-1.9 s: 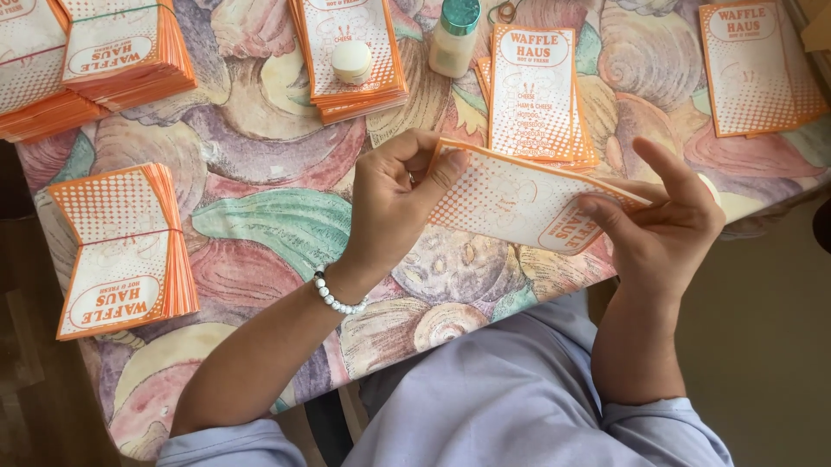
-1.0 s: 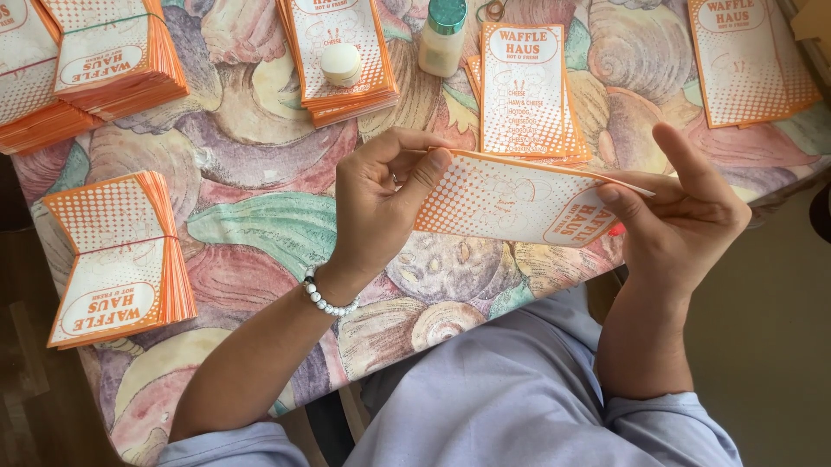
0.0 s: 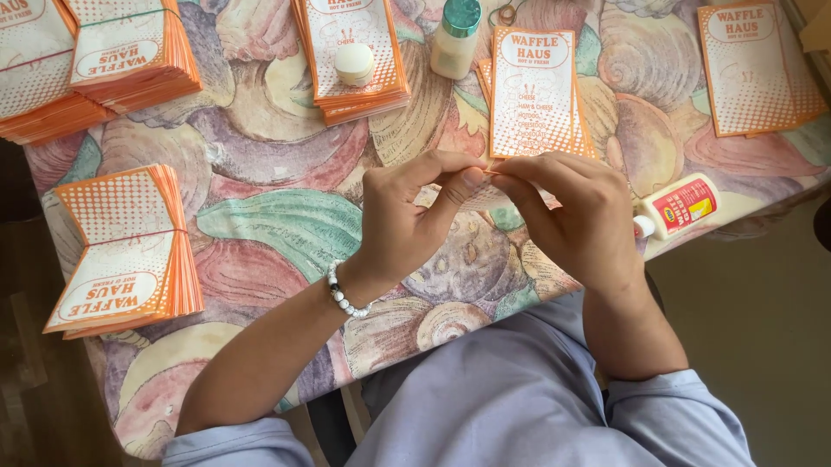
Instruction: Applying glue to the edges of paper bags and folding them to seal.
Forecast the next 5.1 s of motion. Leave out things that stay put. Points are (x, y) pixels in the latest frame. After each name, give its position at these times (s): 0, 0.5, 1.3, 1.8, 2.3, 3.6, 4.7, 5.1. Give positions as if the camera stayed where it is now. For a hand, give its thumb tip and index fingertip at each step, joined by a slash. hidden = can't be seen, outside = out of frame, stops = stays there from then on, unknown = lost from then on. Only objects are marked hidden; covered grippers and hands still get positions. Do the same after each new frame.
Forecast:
orange and white Waffle Haus paper bag: (491, 195) (521, 197) (516, 196) (516, 216) (529, 185) (777, 59) (766, 77) (766, 77)
orange and white Waffle Haus paper bag: (532, 93) (532, 93) (532, 93) (532, 93) (532, 93) (532, 93) (558, 93) (587, 112)
left hand: (477, 174)/(483, 165) (460, 154)/(464, 160) (468, 162)/(475, 165) (493, 187)/(485, 184) (465, 158)/(459, 162) (494, 206)/(486, 197) (532, 215)/(521, 163) (513, 175)/(516, 157)
right hand: (499, 176)/(500, 172) (583, 190)/(592, 191) (526, 202)/(549, 144) (537, 201)/(550, 202) (647, 240)/(609, 254) (721, 94)/(740, 97) (597, 132)/(605, 121) (586, 166)/(586, 166)

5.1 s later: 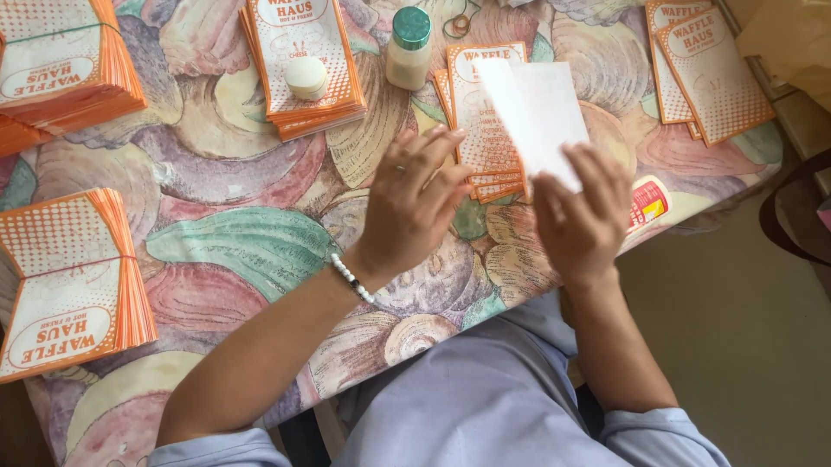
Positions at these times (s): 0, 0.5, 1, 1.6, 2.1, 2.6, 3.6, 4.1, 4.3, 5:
orange and white Waffle Haus paper bag: (535, 123) (478, 191) (478, 190) (474, 189) stops
white glue bottle with red nozzle: (645, 205) (645, 205) (620, 204) (693, 233) (513, 273) (519, 285) (538, 275) (552, 262) (531, 279) (569, 253)
left hand: (470, 186)/(471, 168) (448, 252)/(465, 217) (448, 250)/(464, 224) (453, 275)/(473, 239) (462, 275)/(489, 248) stops
right hand: (540, 175)/(539, 176) (526, 253)/(515, 198) (613, 206)/(699, 180) (704, 235)/(723, 218) (495, 281)/(517, 255) (505, 278)/(521, 262) (532, 257)/(556, 268) (545, 252)/(606, 266) (521, 267)/(540, 266) (566, 240)/(623, 237)

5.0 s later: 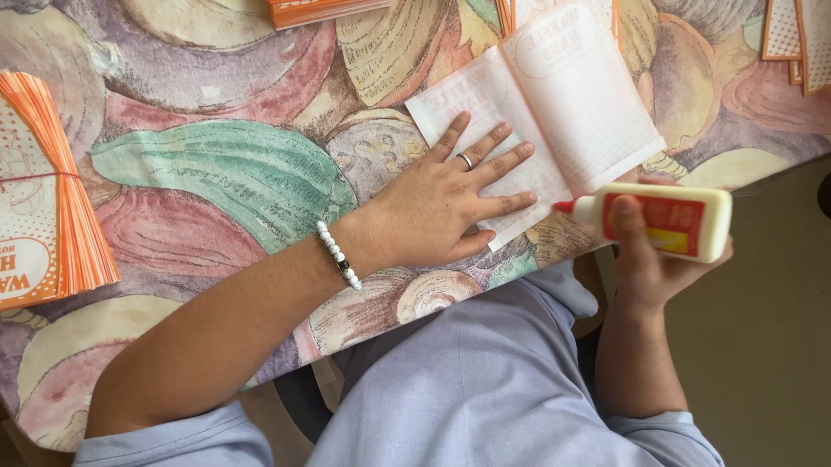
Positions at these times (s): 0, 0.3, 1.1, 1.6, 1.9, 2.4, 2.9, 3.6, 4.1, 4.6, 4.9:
orange and white Waffle Haus paper bag: (535, 123) (532, 122) (484, 146) (538, 148) (534, 151) (528, 151) stops
white glue bottle with red nozzle: (656, 221) (669, 216) (813, 192) (687, 247) (577, 290) (585, 282) (581, 286) (629, 275) (648, 265) (700, 255) (669, 258)
left hand: (495, 237)/(534, 201) (495, 238)/(534, 202) (478, 204)/(503, 190) (585, 210)/(525, 209) (481, 291)/(494, 259) (465, 286)/(487, 266) (478, 286)/(482, 267) stops
right hand: (629, 199)/(711, 204) (644, 189)/(672, 197) outside/(823, 152) (659, 233)/(694, 212) (542, 276)/(564, 256) (550, 266)/(572, 255) (546, 271)/(568, 257) (603, 252)/(621, 245) (622, 239)/(641, 237) (678, 226)/(695, 226) (647, 232)/(670, 230)

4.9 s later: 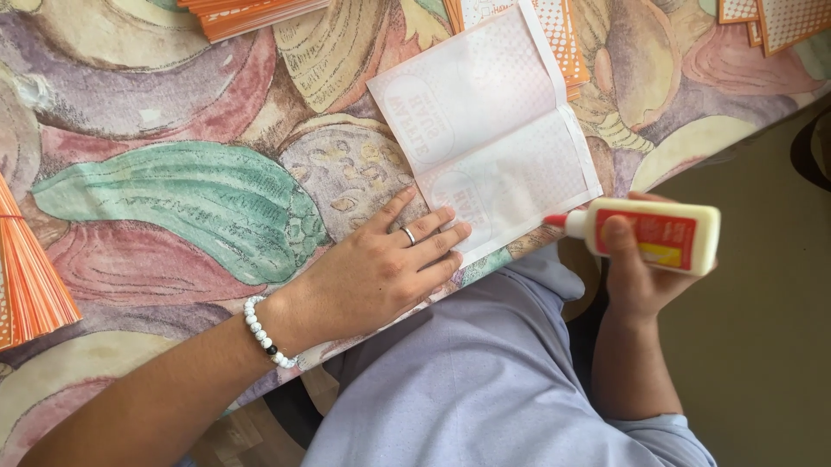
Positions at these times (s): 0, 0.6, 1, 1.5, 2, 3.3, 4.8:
orange and white Waffle Haus paper bag: (487, 136) (487, 138) (480, 150) (472, 154) (492, 157) (554, 173) (475, 164)
white glue bottle with red nozzle: (647, 235) (710, 207) (706, 131) (716, 112) stops
left hand: (447, 282)/(453, 265) (450, 282)/(454, 263) (454, 272)/(446, 255) (452, 282)/(453, 250) (450, 320)/(449, 279) (521, 152)/(523, 125) (475, 89)/(472, 71)
right hand: (621, 211)/(645, 206) (687, 182)/(709, 181) (689, 129)/(806, 99) (526, 140)/(564, 105) (548, 155)/(550, 132) (571, 162)/(711, 34) (546, 195)/(606, 58)

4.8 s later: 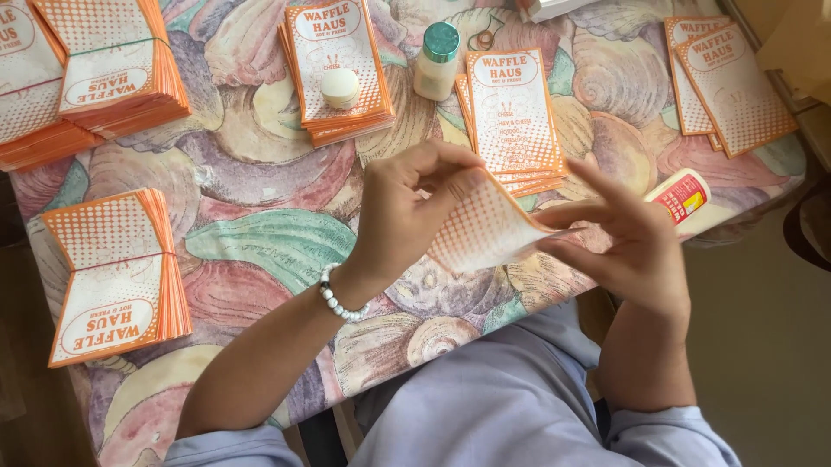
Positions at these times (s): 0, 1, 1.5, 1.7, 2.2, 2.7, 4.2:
orange and white Waffle Haus paper bag: (487, 223) (546, 203) (548, 202) (549, 204) (496, 184) (528, 190) (503, 154)
left hand: (484, 176)/(483, 166) (470, 169)/(462, 158) (469, 170)/(464, 157) (471, 171)/(465, 161) (486, 181)/(481, 173) (467, 163)/(462, 158) (450, 174)/(455, 166)
right hand: (542, 249)/(571, 160) (620, 190)/(682, 142) (634, 188)/(671, 155) (638, 180)/(664, 170) (485, 181)/(496, 157) (596, 174)/(605, 175) (544, 191)/(542, 164)

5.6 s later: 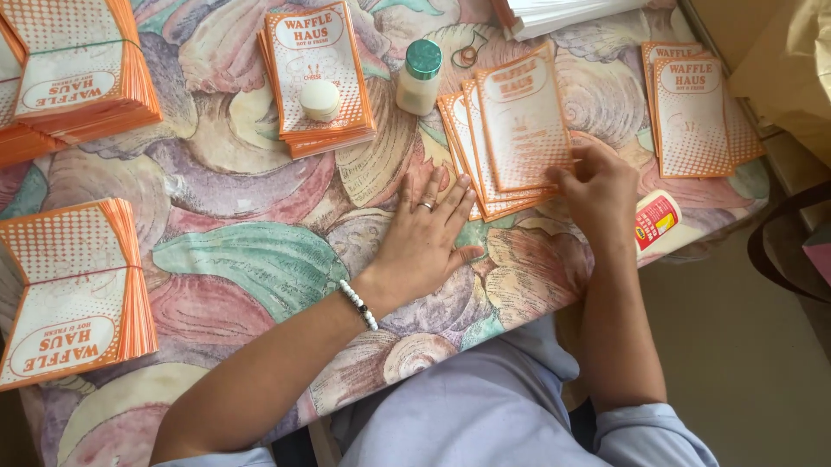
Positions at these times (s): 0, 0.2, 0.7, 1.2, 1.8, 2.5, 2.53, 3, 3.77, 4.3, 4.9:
orange and white Waffle Haus paper bag: (525, 119) (561, 119) (546, 184) (547, 203) (532, 205) (522, 209) (522, 208) (508, 209) (502, 204) (502, 198) (504, 193)
white glue bottle with red nozzle: (653, 218) (653, 218) (653, 218) (653, 218) (642, 220) (579, 279) (576, 278) (573, 288) (570, 284) (553, 290) (594, 279)
left hand: (488, 250)/(477, 194) (485, 241)/(477, 184) (466, 231)/(487, 210) (497, 275)/(508, 233) (487, 264)/(530, 224) (499, 277)/(542, 236) (499, 277)/(542, 236) (498, 279)/(540, 233) (503, 281)/(539, 229) (506, 282)/(540, 230) (497, 276)/(540, 230)
right hand: (549, 170)/(561, 158) (612, 156)/(612, 139) (477, 255)/(493, 228) (574, 205)/(581, 170) (620, 214)/(651, 196) (552, 265)/(569, 256) (547, 265)/(566, 256) (535, 274)/(551, 269) (538, 268)/(556, 261) (520, 275)/(536, 267) (565, 259)/(620, 245)

